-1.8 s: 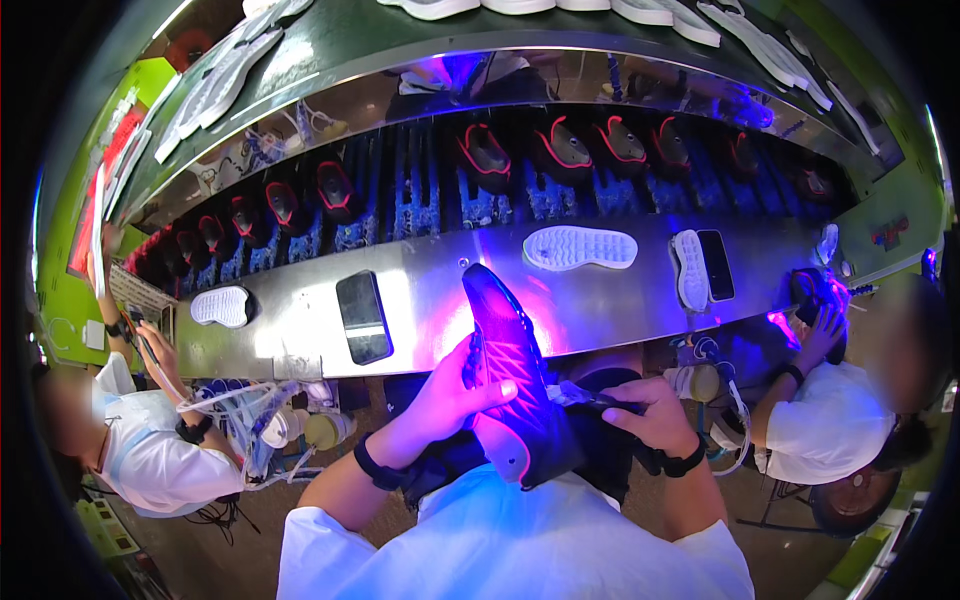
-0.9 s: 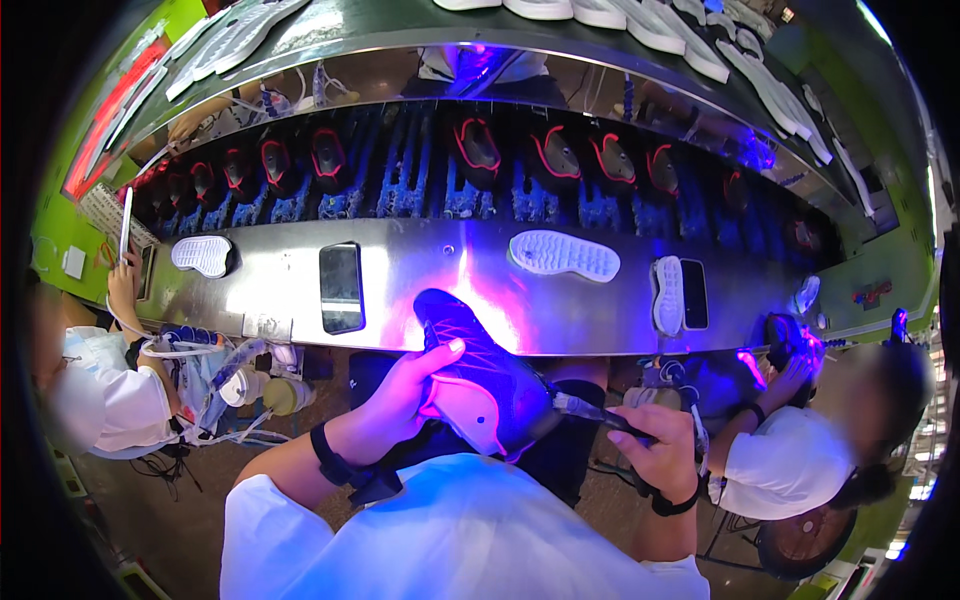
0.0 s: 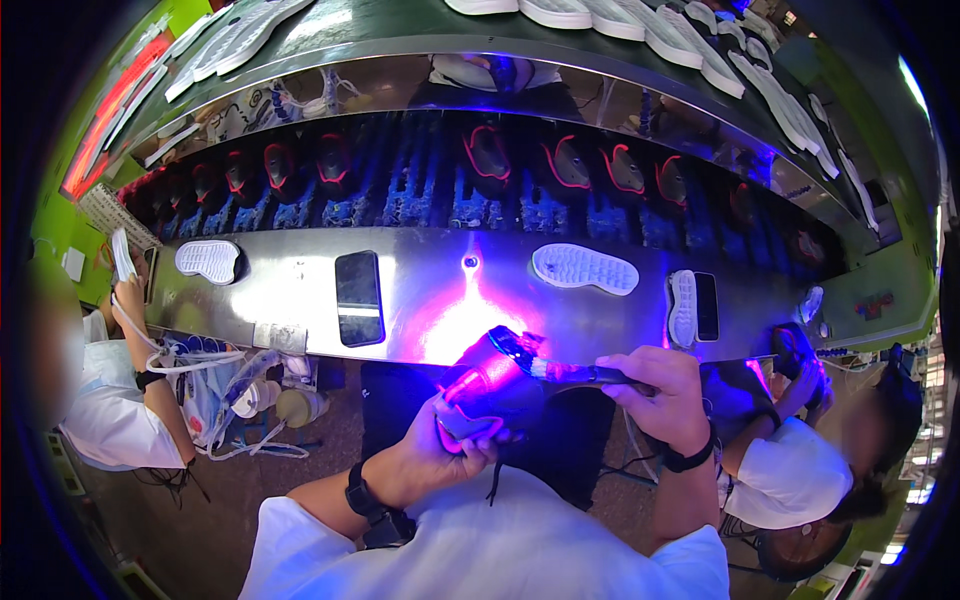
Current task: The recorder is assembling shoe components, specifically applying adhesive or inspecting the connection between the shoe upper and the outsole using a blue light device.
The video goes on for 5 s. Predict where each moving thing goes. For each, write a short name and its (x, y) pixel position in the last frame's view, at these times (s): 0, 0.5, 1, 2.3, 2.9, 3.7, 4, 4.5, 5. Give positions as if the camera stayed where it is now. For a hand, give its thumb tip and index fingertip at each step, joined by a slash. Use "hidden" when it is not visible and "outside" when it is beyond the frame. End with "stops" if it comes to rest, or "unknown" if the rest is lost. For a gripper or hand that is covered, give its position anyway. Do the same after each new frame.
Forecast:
black adhesive brush with hose: (585, 375) (600, 411) (567, 378) (620, 330) (638, 352) (582, 364) (572, 352) (578, 386) (589, 421)
black shoe upper with red trim: (489, 390) (512, 417) (487, 289) (384, 157) stops
black shoe upper with red trim: (567, 165) (567, 165) (567, 165) (567, 165) (539, 167) (505, 388) (511, 401) (519, 400) (529, 399)
left hand: (465, 380)/(520, 413) (496, 392)/(540, 415) (481, 285)/(478, 235) (470, 122)/(455, 114) (520, 141)/(511, 142) (535, 437)/(510, 380) (515, 449)/(525, 423) (518, 449)/(530, 426) (538, 453)/(548, 420)
right hand: (609, 392)/(603, 360) (602, 428)/(599, 401) (569, 403)/(572, 382) (617, 356)/(623, 334) (630, 374)/(636, 362) (588, 381)/(590, 365) (579, 365)/(581, 348) (580, 400)/(579, 384) (596, 439)/(591, 424)

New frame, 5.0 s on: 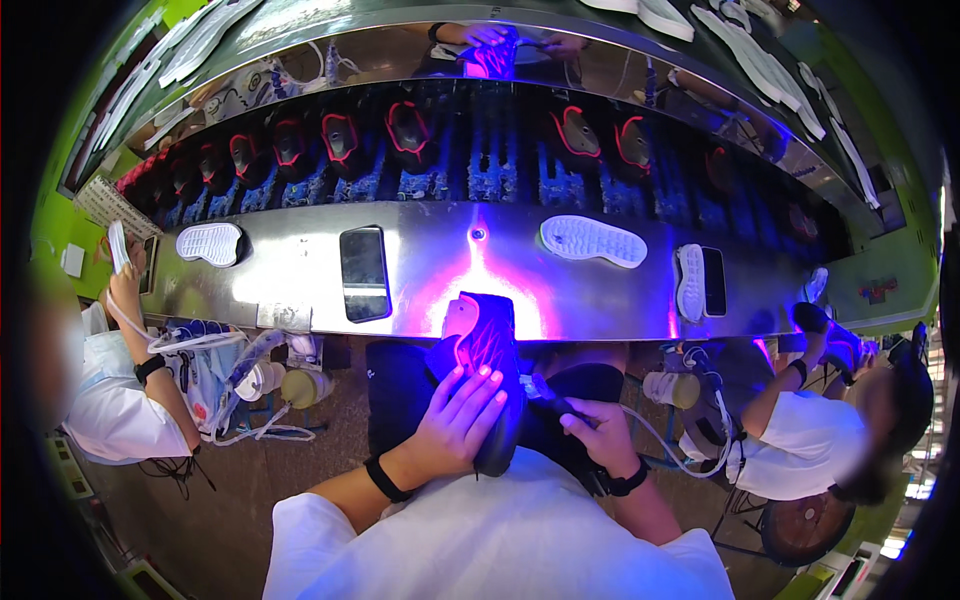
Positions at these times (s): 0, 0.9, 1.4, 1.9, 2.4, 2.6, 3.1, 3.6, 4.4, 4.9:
black adhesive brush with hose: (555, 400) (612, 428) (655, 386) (656, 318) (631, 295) (636, 306) (634, 338) (640, 394) (678, 374) (687, 365)
black shoe upper with red trim: (486, 375) (535, 359) (566, 327) (574, 284) (549, 321) (560, 336) (568, 366) (567, 356) stops
left hand: (495, 433)/(501, 397) (571, 404)/(570, 331) (602, 365)/(598, 282) (558, 316)/(568, 230) (551, 383)/(556, 288) (569, 396)/(583, 305) (589, 371)/(579, 322) (584, 348)/(577, 311) (558, 318)/(558, 317) (555, 308)/(565, 321)
right hand: (562, 420)/(557, 403) (611, 447)/(603, 433) (654, 409)/(661, 385) (645, 342)/(653, 317) (638, 319)/(633, 291) (648, 332)/(641, 304) (645, 360)/(647, 335) (652, 410)/(647, 389) (690, 393)/(692, 365) (703, 382)/(705, 358)

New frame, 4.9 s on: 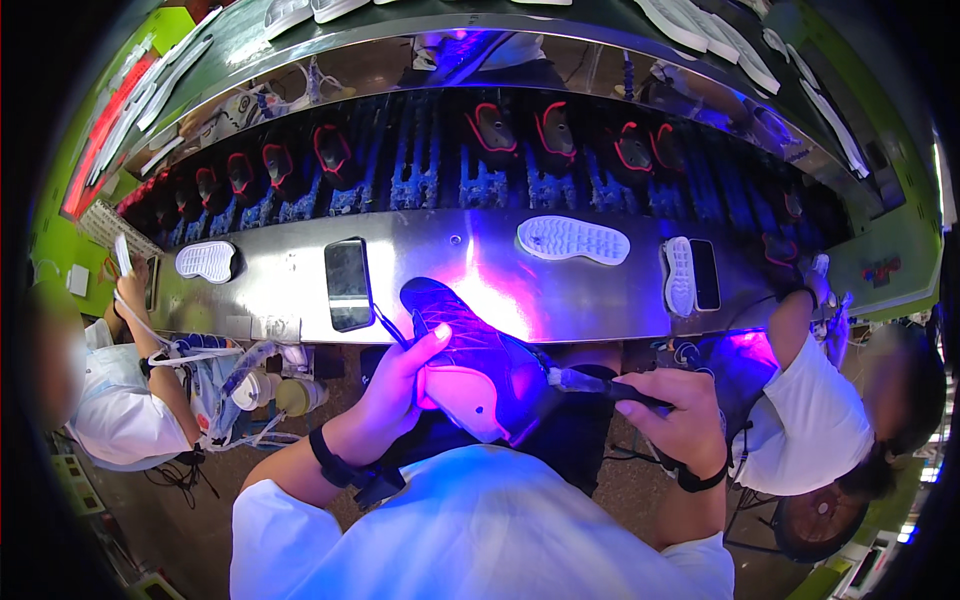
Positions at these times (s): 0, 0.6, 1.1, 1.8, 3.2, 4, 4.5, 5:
black adhesive brush with hose: (600, 387) (579, 355) (576, 359) (582, 348) (626, 301) (628, 311) (580, 328) (574, 329)
black shoe upper with red trim: (477, 364) (478, 369) (486, 372) (504, 284) (390, 142) stops
black shoe upper with red trim: (555, 132) (555, 132) (555, 132) (555, 132) (555, 132) (524, 219) (503, 352) (513, 365)
left hand: (441, 327)/(468, 334) (440, 349)/(482, 364) (483, 373)/(535, 404) (489, 283)/(493, 231) (484, 116)/(476, 111) (484, 174)/(498, 169) (523, 403)/(502, 342) (513, 419)/(525, 395)
right hand: (620, 408)/(622, 381) (607, 378)/(605, 344) (593, 373)/(591, 341) (579, 364)/(583, 339) (621, 329)/(624, 305) (625, 332)/(632, 318) (584, 345)/(587, 325) (576, 344)/(576, 330)

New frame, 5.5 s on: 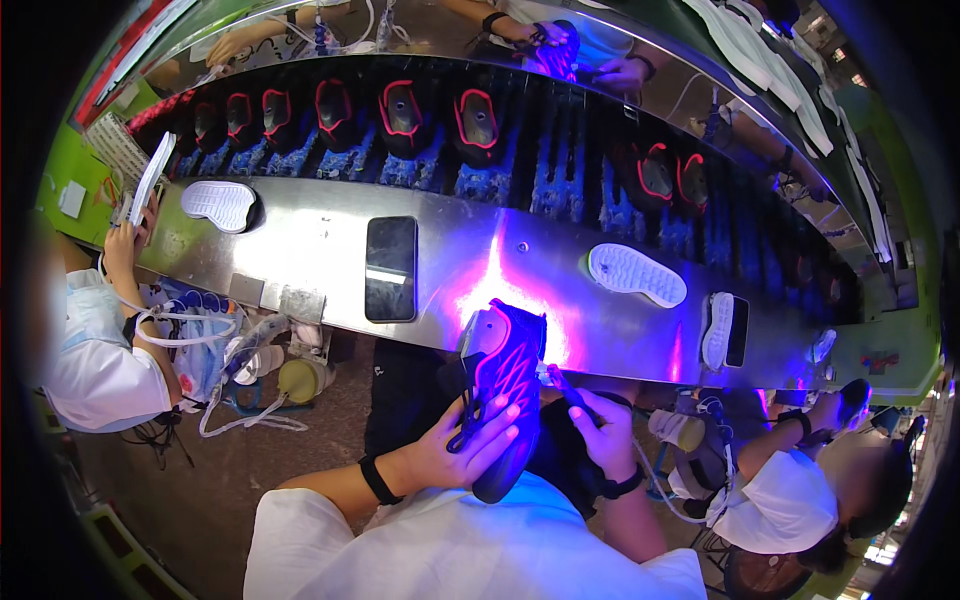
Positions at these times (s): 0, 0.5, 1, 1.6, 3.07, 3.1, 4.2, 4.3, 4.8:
black adhesive brush with hose: (570, 393) (583, 441) (607, 456) (658, 458) (705, 391) (702, 388) (675, 389) (670, 401) (672, 444)
black shoe upper with red trim: (502, 393) (523, 398) (565, 404) (614, 381) (644, 396) (647, 395) (655, 421) stops
left hand: (488, 449)/(508, 429) (521, 465)/(536, 418) (570, 457)/(590, 395) (629, 423)/(644, 344) (604, 456)/(641, 353) (607, 460)/(639, 357) (647, 422)/(631, 370) (645, 418)/(629, 370) (652, 404)/(624, 357)
right hand: (573, 408)/(575, 386) (584, 459)/(579, 440) (609, 475)/(601, 452) (648, 477)/(657, 454) (696, 417)/(704, 386) (692, 416)/(699, 385) (673, 410)/(677, 384) (672, 423)/(675, 397) (679, 462)/(677, 437)

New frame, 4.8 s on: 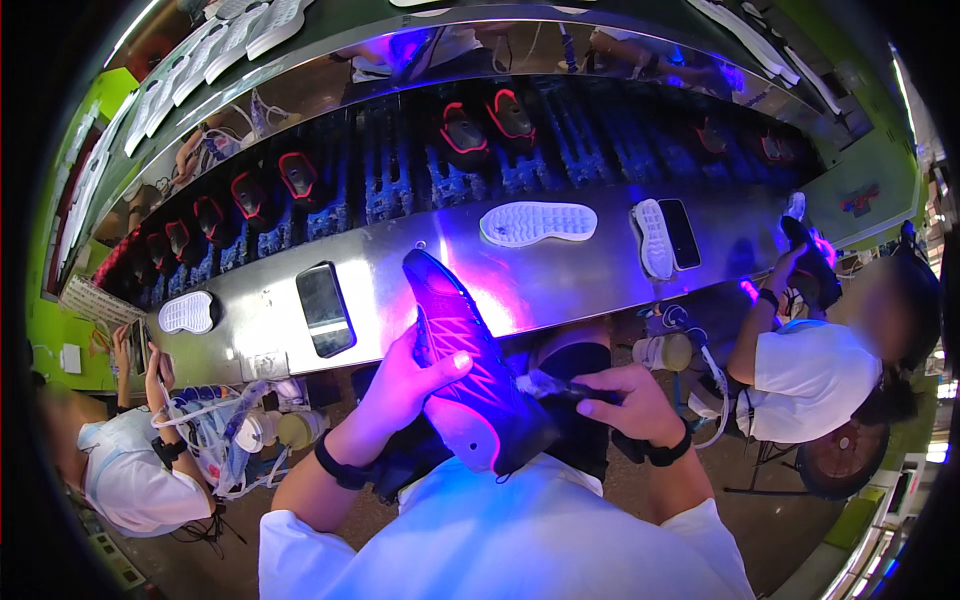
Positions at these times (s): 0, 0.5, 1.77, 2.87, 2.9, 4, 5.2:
black adhesive brush with hose: (567, 388) (610, 393) (551, 345) (636, 294) (634, 293) (606, 277) (580, 313)
black shoe upper with red trim: (473, 367) (487, 361) (454, 373) (348, 165) (344, 166) (339, 160) (339, 160)
black shoe upper with red trim: (510, 117) (510, 117) (510, 117) (510, 117) (510, 117) (510, 117) (480, 356)
left hand: (468, 358)/(460, 318) (474, 333)/(471, 319) (451, 370)/(500, 391) (375, 140)/(363, 141) (369, 137)/(360, 138) (443, 100)/(438, 98) (518, 401)/(475, 338)
right hand: (581, 406)/(573, 378) (623, 414)/(618, 387) (565, 359)/(548, 327) (635, 322)/(633, 302) (640, 323)/(637, 302) (602, 302)/(605, 282) (582, 329)/(580, 305)

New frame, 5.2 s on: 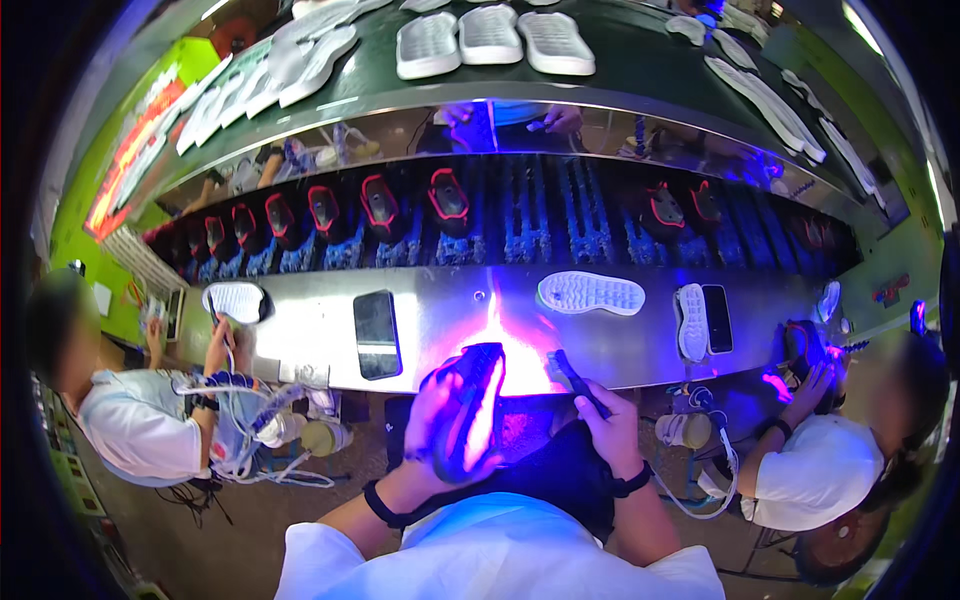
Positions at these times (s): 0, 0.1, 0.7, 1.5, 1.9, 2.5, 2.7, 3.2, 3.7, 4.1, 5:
black adhesive brush with hose: (578, 384) (563, 386) (559, 388) (573, 443) (587, 450) (613, 468) (627, 474) (660, 431) (655, 376) (638, 344) (639, 388)
black shoe upper with red trim: (468, 408) (482, 422) (493, 429) (502, 428) (514, 427) (537, 417) (552, 408) (572, 383) (578, 346) (561, 368) (594, 414)
left hand: (500, 456)/(465, 392) (503, 481)/(493, 410) (497, 478)/(499, 462) (503, 473)/(512, 448) (529, 478)/(536, 437) (558, 460)/(565, 405) (573, 449)/(578, 391) (609, 417)/(598, 345) (550, 382)/(551, 305) (559, 432)/(557, 355) (603, 416)/(592, 379)
right hand: (576, 400)/(579, 376) (566, 401)/(567, 378) (559, 400)/(560, 382) (574, 456)/(568, 440) (593, 468)/(586, 450) (612, 489)/(604, 468) (621, 496)/(616, 474) (658, 455)/(664, 427) (641, 395)/(646, 365) (636, 369)/(630, 336) (646, 413)/(645, 389)

